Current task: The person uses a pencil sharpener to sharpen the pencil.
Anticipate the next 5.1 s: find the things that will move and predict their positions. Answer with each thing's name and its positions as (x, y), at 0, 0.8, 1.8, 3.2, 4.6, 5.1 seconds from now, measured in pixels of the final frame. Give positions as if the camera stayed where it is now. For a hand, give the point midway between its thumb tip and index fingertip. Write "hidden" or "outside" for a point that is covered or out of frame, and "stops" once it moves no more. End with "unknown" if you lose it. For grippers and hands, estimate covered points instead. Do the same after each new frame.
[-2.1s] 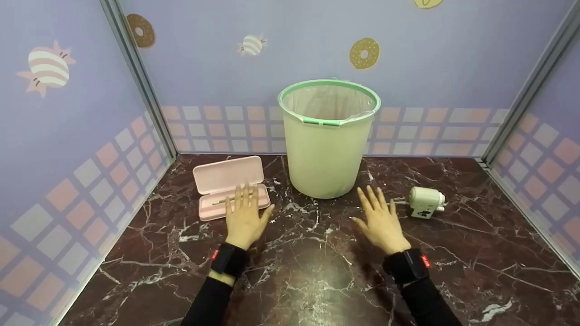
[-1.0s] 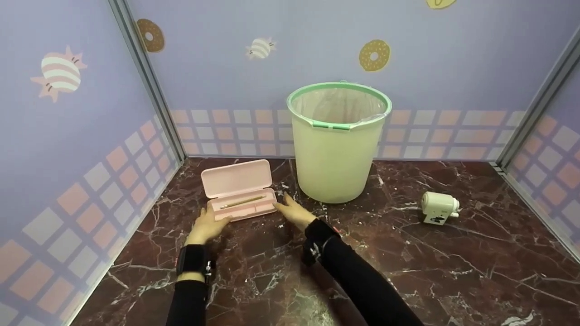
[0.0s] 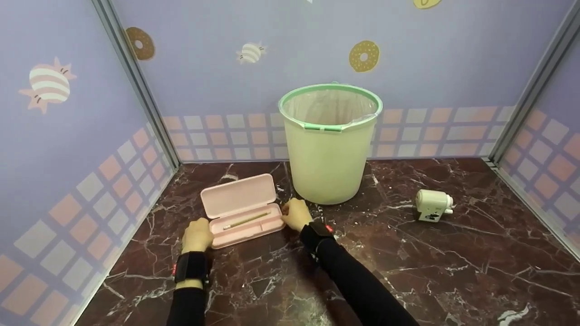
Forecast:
pink pencil case: (243, 211) (266, 220) (306, 231) stops
yellow pencil: (246, 221) (268, 231) (309, 242) (309, 241) (303, 238) (304, 227)
left hand: (204, 226) (225, 230) (265, 239) (297, 234) (292, 235) (290, 226)
right hand: (280, 210) (303, 230) (342, 243) (343, 243) (343, 244) (368, 218)

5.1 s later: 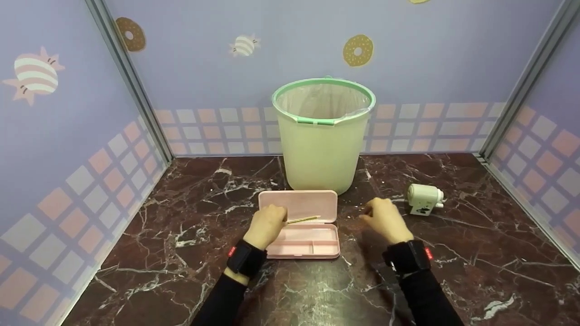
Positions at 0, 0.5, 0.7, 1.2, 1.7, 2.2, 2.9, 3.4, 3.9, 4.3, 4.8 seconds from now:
yellow pencil: (296, 220) (295, 216) (296, 217) (292, 216) (287, 213) (287, 213) (287, 214) (288, 216) (287, 217) (293, 222) (305, 227)
pale green crank pencil sharpener: (423, 198) (423, 198) (423, 198) (422, 198) (422, 198) (422, 198) (414, 209) (396, 219) (376, 228) (363, 231) (359, 232)
right hand: (360, 212) (399, 188) (410, 189) (417, 191) (417, 190) (414, 190) (406, 199) (390, 211) (372, 219) (360, 222) (354, 223)

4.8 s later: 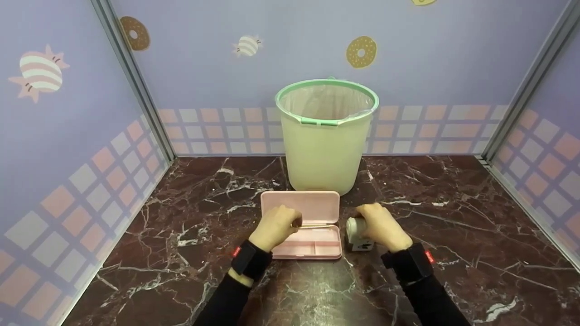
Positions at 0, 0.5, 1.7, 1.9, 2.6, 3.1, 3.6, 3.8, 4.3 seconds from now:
yellow pencil: (307, 227) (319, 228) (328, 227) (329, 228) (334, 227) (330, 227) stops
left hand: (295, 225) (304, 226) (316, 225) (319, 225) (326, 224) (352, 222) (366, 224) stops
right hand: (357, 224) (356, 224) (356, 225) (357, 225) (356, 225) (374, 227) (380, 235) (386, 243) (389, 242)

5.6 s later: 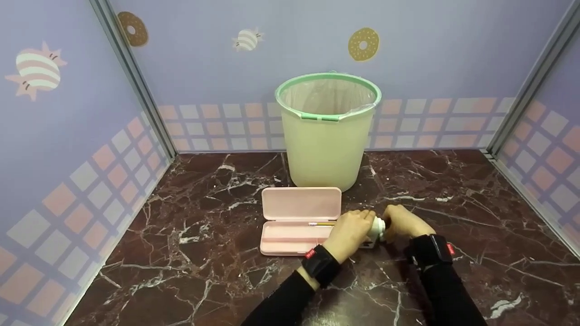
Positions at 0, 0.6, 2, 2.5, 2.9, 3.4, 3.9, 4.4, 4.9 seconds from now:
right hand: (383, 233) (389, 241) (380, 201) (377, 213) (380, 224) (380, 234) (387, 240) (388, 240) (390, 236)

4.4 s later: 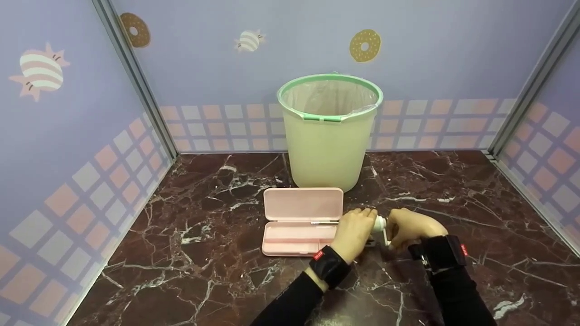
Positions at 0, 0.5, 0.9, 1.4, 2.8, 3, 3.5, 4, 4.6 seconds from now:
right hand: (390, 240) (392, 236) (390, 231) (387, 227) (386, 211) (384, 210) (384, 206) (382, 205) (379, 209)

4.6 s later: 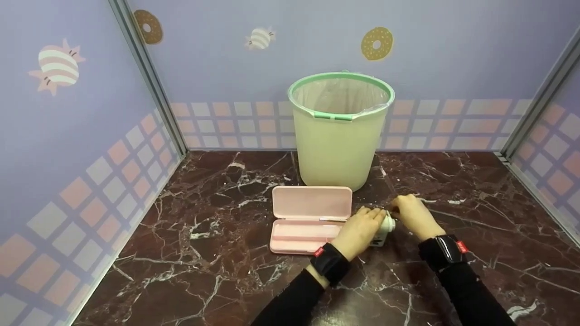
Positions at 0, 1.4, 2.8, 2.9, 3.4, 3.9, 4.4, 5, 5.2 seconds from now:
right hand: (388, 209) (390, 238) (397, 220) (396, 217) (394, 203) (390, 200) (390, 200) (390, 202) (387, 206)

